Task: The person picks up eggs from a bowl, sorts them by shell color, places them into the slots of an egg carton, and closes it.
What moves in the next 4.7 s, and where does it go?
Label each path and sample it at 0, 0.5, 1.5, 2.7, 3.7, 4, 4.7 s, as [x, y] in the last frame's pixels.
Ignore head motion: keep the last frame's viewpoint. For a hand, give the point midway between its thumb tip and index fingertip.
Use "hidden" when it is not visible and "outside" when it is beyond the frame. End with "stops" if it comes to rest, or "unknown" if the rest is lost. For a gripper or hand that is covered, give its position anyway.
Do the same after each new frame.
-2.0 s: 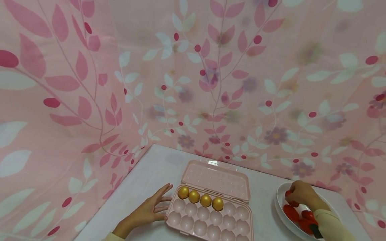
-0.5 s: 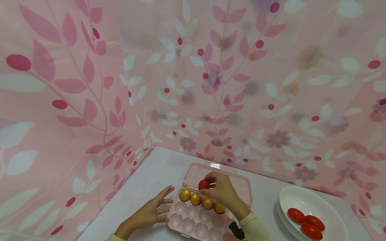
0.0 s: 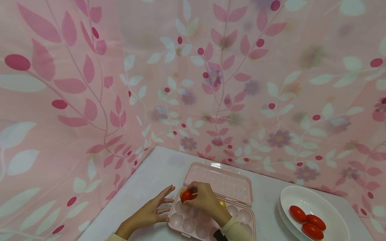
red egg: [187, 196] [184, 202] [180, 207] stops
red egg: [298, 214] [298, 214] [298, 214] [298, 214] [300, 216] [296, 203] [244, 192]
right hand: [183, 198] [179, 205] [183, 203] unknown

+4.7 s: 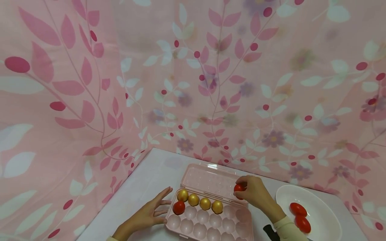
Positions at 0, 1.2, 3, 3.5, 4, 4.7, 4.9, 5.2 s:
red egg: [240, 190] [189, 208] [191, 211] stops
red egg: [298, 210] [298, 210] [298, 210] [302, 210] [298, 205] [266, 184] [254, 186] [240, 188]
right hand: [234, 190] [184, 211] [289, 203] [296, 209] [292, 203] [263, 183] [251, 185] [237, 188]

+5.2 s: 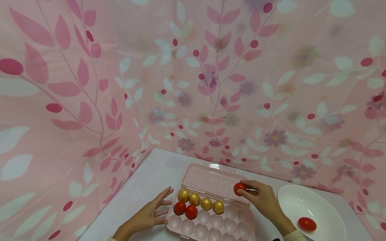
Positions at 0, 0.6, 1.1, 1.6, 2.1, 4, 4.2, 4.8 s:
red egg: [240, 189] [210, 204] [205, 211] [204, 216] stops
red egg: [307, 224] [307, 224] [307, 224] [307, 224] [307, 224] [308, 221] [307, 217] [288, 202]
right hand: [238, 189] [207, 205] [201, 211] [200, 216] [220, 203] [302, 227] [301, 221] [282, 202]

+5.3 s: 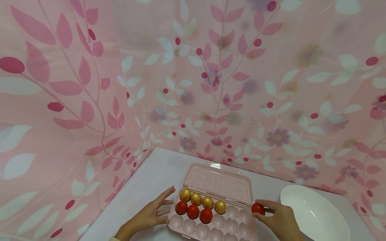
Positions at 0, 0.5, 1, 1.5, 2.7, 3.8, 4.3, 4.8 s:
red egg: [258, 210] [230, 214] [221, 218] [219, 220] [219, 221] [219, 221] hidden hidden
pink plastic egg carton lid: [218, 183] [218, 183] [218, 183] [218, 183] [219, 183] [222, 179] [217, 210] [215, 218]
left hand: [170, 205] [170, 205] [170, 205] [171, 205] [186, 165] [182, 162] [184, 207] [191, 234]
right hand: [253, 210] [226, 215] [216, 220] [218, 220] [249, 179] [265, 180] [248, 230] outside

